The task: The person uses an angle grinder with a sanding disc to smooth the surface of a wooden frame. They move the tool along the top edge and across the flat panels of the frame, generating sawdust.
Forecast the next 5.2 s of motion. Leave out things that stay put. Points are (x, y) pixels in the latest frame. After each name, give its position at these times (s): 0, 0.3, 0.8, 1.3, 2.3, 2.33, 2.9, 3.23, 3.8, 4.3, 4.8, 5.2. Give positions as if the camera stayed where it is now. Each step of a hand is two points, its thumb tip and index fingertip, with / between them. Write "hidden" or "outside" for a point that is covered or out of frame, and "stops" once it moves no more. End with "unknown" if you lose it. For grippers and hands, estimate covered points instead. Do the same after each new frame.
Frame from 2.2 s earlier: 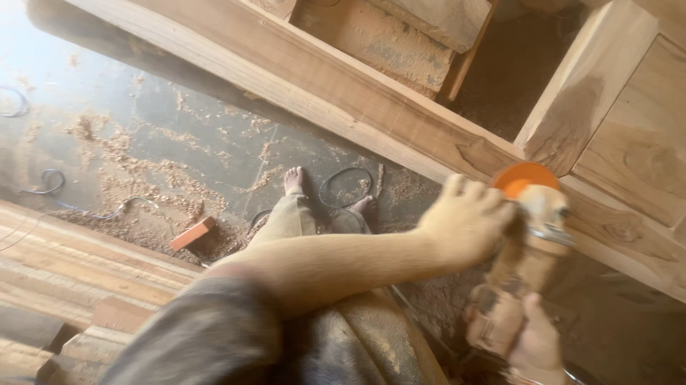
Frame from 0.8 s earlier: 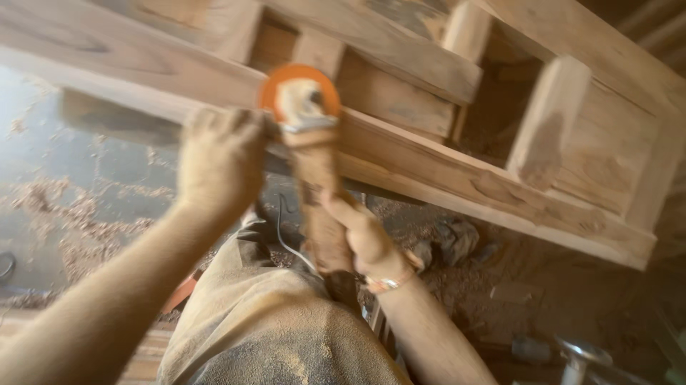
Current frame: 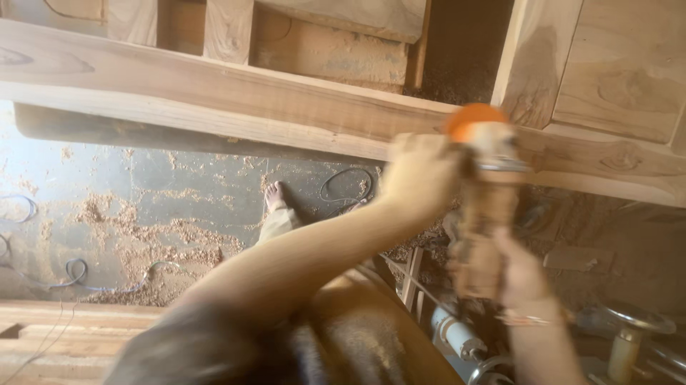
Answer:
angle grinder with orange sanding disc: (490, 199) (294, 169) (402, 184) (605, 227) (636, 161) (640, 159) outside outside outside outside outside (638, 97)
left hand: (449, 170)/(455, 171) (235, 148)/(248, 149) (357, 164)/(350, 151) (584, 204)/(584, 179) (579, 134)/(579, 106) (584, 133)/(584, 104) (675, 109)/(677, 82) outside outside/(685, 90) outside/(684, 88) (669, 108)/(660, 85) (593, 70)/(577, 54)
right hand: (499, 227)/(463, 227) (309, 206)/(322, 234) (419, 220)/(389, 208) (577, 285)/(562, 263) (618, 215)/(597, 199) (622, 214)/(600, 198) outside/(683, 177) outside outside outside outside/(673, 173) (633, 147)/(605, 137)

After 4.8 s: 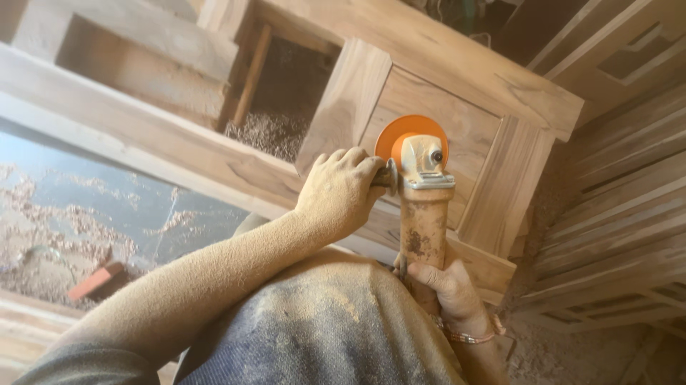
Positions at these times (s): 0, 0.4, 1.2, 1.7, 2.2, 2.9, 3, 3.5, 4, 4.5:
angle grinder with orange sanding disc: (423, 212) (360, 174) (336, 64) (281, 168) (289, 157) (283, 84) (269, 113) (259, 237) (343, 218) (443, 253)
left hand: (380, 190)/(380, 168) (332, 141)/(333, 126) (328, 15)/(340, 17) (298, 111)/(308, 126) (295, 102)/(323, 106) (306, 42)/(308, 45) (298, 72)/(300, 75) (267, 183)/(287, 193) (340, 167)/(348, 167) (446, 201)/(451, 202)
right hand: (415, 266)/(405, 253) (338, 217)/(335, 204) (325, 62)/(306, 69) (266, 187)/(247, 177) (263, 161)/(260, 155) (264, 71)/(257, 73) (247, 113)/(242, 115) (232, 257)/(225, 238) (330, 240)/(321, 228) (443, 272)/(419, 259)

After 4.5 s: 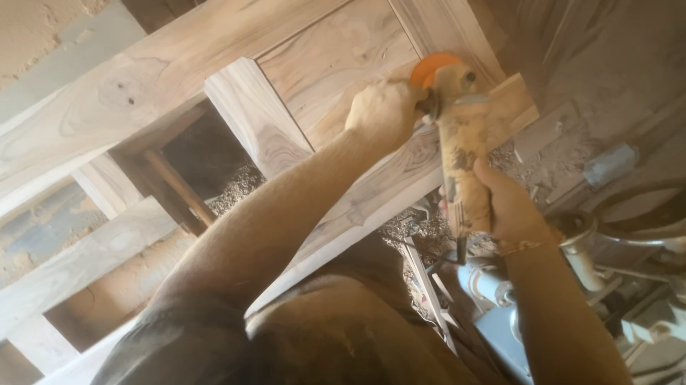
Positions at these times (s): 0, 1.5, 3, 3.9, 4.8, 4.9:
angle grinder with orange sanding disc: (463, 144) (401, 88) (325, 32) outside (235, 40) (279, 7)
left hand: (420, 107)/(424, 102) (347, 113)/(354, 108) (258, 49)/(264, 37) outside (172, 50)/(178, 52) (213, 15)/(219, 14)
right hand: (480, 158)/(451, 167) (432, 102)/(421, 120) (347, 37)/(326, 57) outside (253, 40)/(247, 66) (299, 8)/(293, 40)

